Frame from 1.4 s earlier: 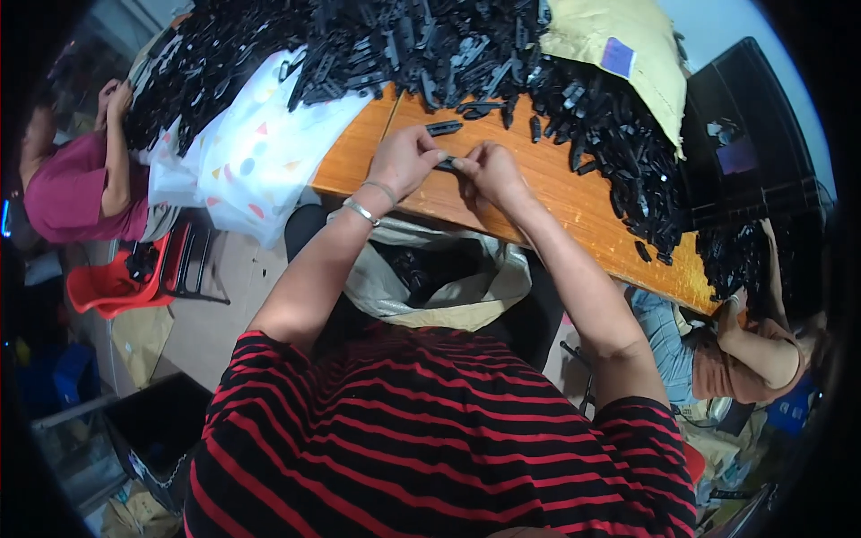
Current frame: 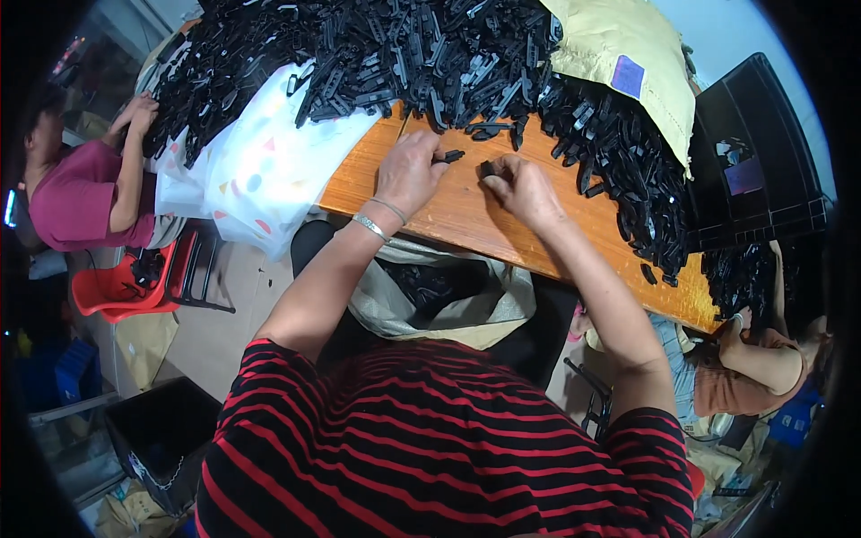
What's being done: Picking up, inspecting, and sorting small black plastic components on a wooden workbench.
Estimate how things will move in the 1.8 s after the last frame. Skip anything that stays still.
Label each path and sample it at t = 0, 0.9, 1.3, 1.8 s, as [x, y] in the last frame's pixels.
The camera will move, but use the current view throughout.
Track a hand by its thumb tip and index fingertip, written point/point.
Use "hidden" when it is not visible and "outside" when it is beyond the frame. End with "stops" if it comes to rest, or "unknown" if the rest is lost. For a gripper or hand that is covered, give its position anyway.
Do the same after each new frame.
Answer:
small black plastic component: [487, 169] [460, 187] [460, 187] hidden
small black plastic component: [449, 157] [458, 165] [467, 180] [466, 181]
left hand: [443, 164]/[437, 155] [441, 171]/[433, 163] [461, 175]/[452, 171] [459, 177]/[445, 175]
right hand: [493, 178]/[502, 175] [473, 171]/[479, 163] [479, 173]/[484, 179] [473, 176]/[488, 185]

